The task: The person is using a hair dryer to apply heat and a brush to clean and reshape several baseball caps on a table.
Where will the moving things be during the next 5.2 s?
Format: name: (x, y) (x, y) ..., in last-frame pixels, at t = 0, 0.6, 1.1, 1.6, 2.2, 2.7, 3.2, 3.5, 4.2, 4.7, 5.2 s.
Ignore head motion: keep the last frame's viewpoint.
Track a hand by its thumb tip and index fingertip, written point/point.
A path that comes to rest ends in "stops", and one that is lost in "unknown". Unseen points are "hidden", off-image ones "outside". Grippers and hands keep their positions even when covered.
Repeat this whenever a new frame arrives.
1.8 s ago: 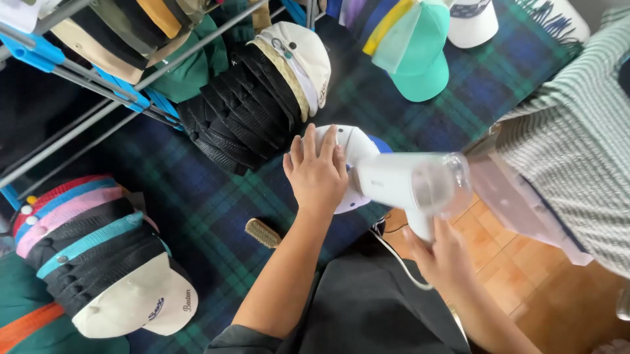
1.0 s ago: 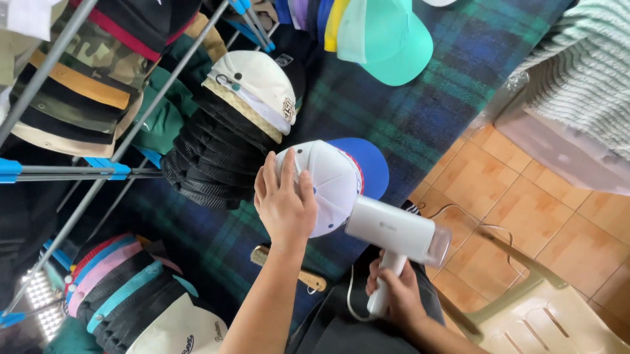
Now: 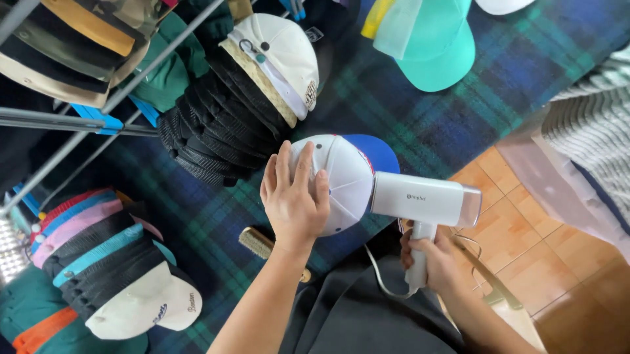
white baseball cap with blue brim: (343, 181) (343, 181) (343, 181) (343, 181) (343, 181) (343, 181) (343, 181) (332, 184) (333, 191) (335, 192) (326, 203)
white handheld dryer: (422, 205) (398, 120) (406, 116) (401, 111) (409, 129) (415, 221) (471, 177) (419, 114) (386, 108) stops
left hand: (320, 171)/(310, 146) (325, 166)/(316, 144) (323, 163)/(315, 142) (320, 166)/(314, 144) (318, 166)/(310, 144) (319, 174)/(306, 149) (281, 223)/(283, 208) (365, 225)/(367, 219) (333, 232)/(334, 230) (334, 229)/(318, 221) (340, 222)/(325, 220)
right hand: (411, 244)/(408, 234) (422, 154)/(415, 148) (439, 145)/(433, 141) (426, 143)/(431, 139) (426, 170)/(441, 161) (422, 256)/(419, 248) (463, 221)/(465, 203) (424, 151)/(426, 143) (407, 135)/(414, 125) (361, 172)/(342, 158) (288, 185)/(282, 172)

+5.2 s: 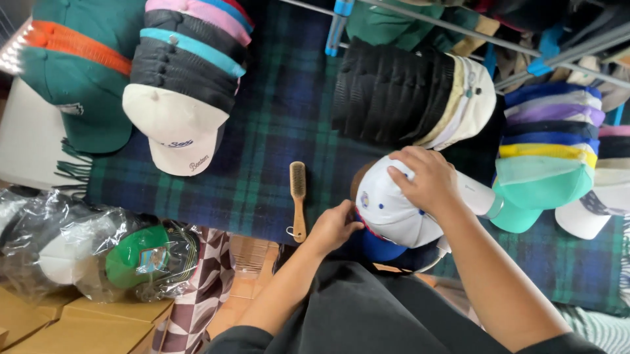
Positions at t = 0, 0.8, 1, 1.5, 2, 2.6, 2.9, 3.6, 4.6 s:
white baseball cap with blue brim: (396, 206) (390, 199) (390, 199) (389, 198) (398, 206) (406, 209) (405, 211) (409, 215) (422, 216)
wooden brush: (298, 200) (345, 158) (353, 168) (372, 149) (396, 169) (364, 232) (373, 255) (333, 268) (361, 259)
left hand: (365, 227)/(353, 214) (337, 183)/(336, 164) (341, 195)/(346, 180) (353, 181)/(366, 161) (371, 203)/(386, 183) (366, 260)/(353, 238) (374, 281)/(364, 257) (340, 297)/(337, 287) (364, 293)/(353, 270)
right hand: (389, 169)/(392, 157) (409, 181)/(420, 160) (411, 180)/(420, 159) (426, 178)/(424, 163) (444, 183)/(439, 166) (411, 212)/(413, 184) (411, 216)/(412, 183) (411, 220)/(412, 187) (421, 228)/(449, 184)

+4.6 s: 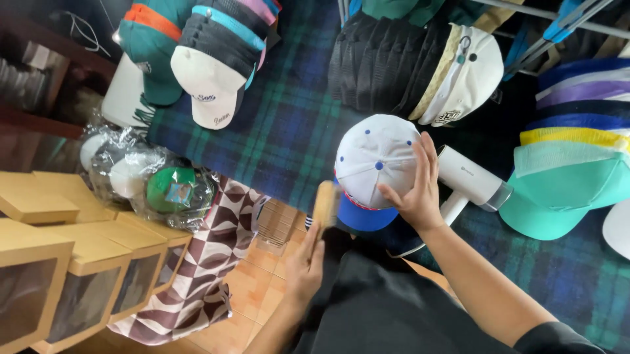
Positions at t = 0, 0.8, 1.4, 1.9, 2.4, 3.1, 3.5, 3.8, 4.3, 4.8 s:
white baseball cap with blue brim: (376, 169) (362, 169) (362, 178) (363, 185) (358, 161) (372, 170) (374, 165) (368, 170) (372, 170) (372, 167)
wooden brush: (323, 210) (434, 157) (458, 166) (442, 185) (427, 203) (363, 172) (410, 210) (447, 148) (336, 134) (395, 241)
left hand: (321, 244)/(317, 222) (383, 178)/(391, 172) (432, 159)/(423, 154) (425, 145)/(423, 145) (402, 222)/(398, 226) (332, 209)/(346, 191) (391, 225)/(399, 222) (423, 151)/(418, 158) (319, 157)/(318, 144) (395, 256)/(403, 262)
right hand: (380, 185)/(414, 143) (370, 213)/(376, 212) (371, 213)/(375, 217) (373, 217)/(375, 215) (402, 212)/(396, 200) (387, 215)/(386, 205) (378, 217)/(377, 210) (375, 216)/(377, 214) (379, 216)/(378, 212) (385, 231)/(384, 219)

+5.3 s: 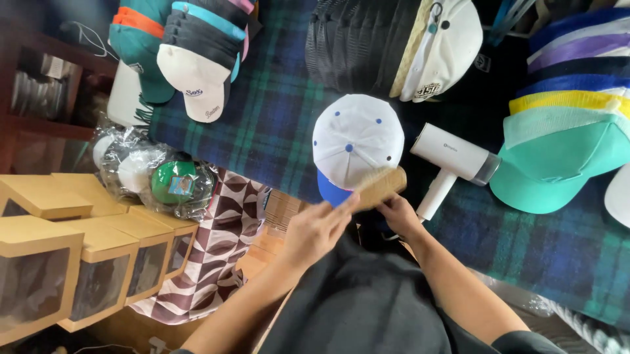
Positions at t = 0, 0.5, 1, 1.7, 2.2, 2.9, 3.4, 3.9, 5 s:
white baseball cap with blue brim: (356, 147) (358, 156) (356, 147) (366, 156) (382, 166) (361, 155) (357, 151) (364, 200) (357, 186)
wooden brush: (374, 191) (359, 143) (392, 190) (284, 158) (303, 143) (296, 139) stops
left hand: (346, 216)/(358, 197) (342, 177)/(344, 152) (381, 201)/(391, 194) (272, 182)/(268, 167) (299, 155)/(299, 156) (316, 153)/(323, 131) (314, 149)/(315, 120) (311, 191)/(319, 176) (313, 155)/(312, 151)
right hand: (372, 203)/(377, 203) (370, 200)/(371, 200) (377, 206)/(376, 203) (371, 200)/(373, 201) (380, 207)/(383, 200) (398, 182)/(411, 162) (398, 180)/(419, 151) (416, 215)/(411, 210) (418, 182)/(416, 175)

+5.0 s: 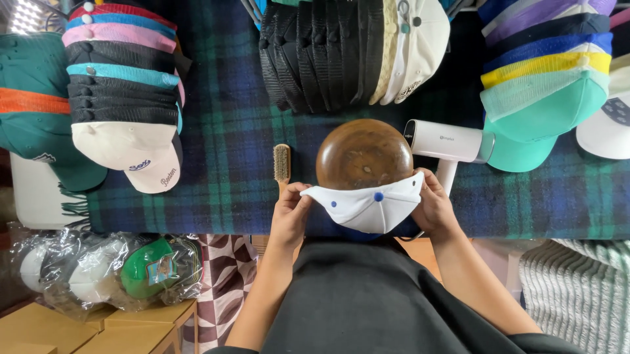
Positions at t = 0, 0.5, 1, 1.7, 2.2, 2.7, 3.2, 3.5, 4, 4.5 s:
white baseball cap with blue brim: (366, 206) (363, 202) (363, 203) (363, 198) (362, 205) (384, 246) outside (408, 299) (458, 240) (580, 179)
left hand: (311, 194)/(308, 189) (312, 177)/(310, 171) (338, 187)/(311, 173) (356, 164)/(310, 149) (307, 164)/(324, 165) (318, 225)/(347, 229) outside/(362, 351) (304, 240)/(356, 233) (411, 205)/(428, 196) (542, 148)/(540, 153)
right hand: (420, 179)/(415, 173) (413, 182)/(408, 178) (415, 182)/(416, 178) (404, 165)/(412, 145) (416, 170)/(400, 175) (451, 199)/(416, 204) outside/(492, 342) (517, 254)/(461, 232) (520, 234)/(506, 232) (604, 208)/(612, 184)

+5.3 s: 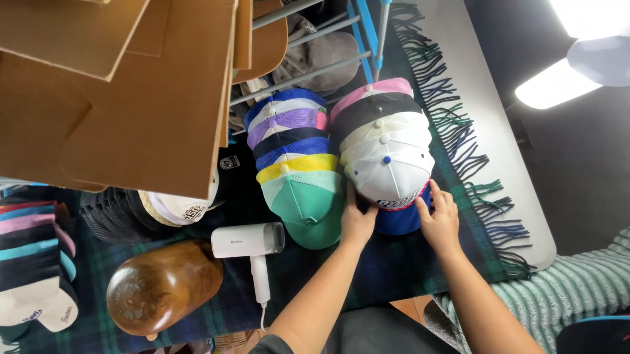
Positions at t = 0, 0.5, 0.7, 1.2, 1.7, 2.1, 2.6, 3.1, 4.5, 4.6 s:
white baseball cap with blue brim: (392, 181) (395, 173) (401, 168) stops
cream Red Sox baseball cap: (37, 307) (37, 307) (37, 307) (37, 307) (37, 307) (37, 307) (18, 325) (87, 345) (161, 301) (159, 305)
left hand: (378, 199)/(349, 177) (381, 205)/(350, 177) (360, 233)/(347, 197) (186, 304)/(188, 288) (80, 325)/(78, 315) (51, 329)/(71, 329) outside/(32, 328) (68, 347)/(94, 327) (143, 348)/(166, 336) (142, 350)/(167, 339)
right hand: (418, 199)/(430, 182) (417, 198)/(432, 178) (423, 223)/(437, 199) (327, 253)/(321, 239) (140, 318)/(140, 308) (73, 325)/(77, 316) (72, 296)/(87, 287) (73, 341)/(90, 295) (165, 240)/(156, 240) (153, 242)/(145, 238)

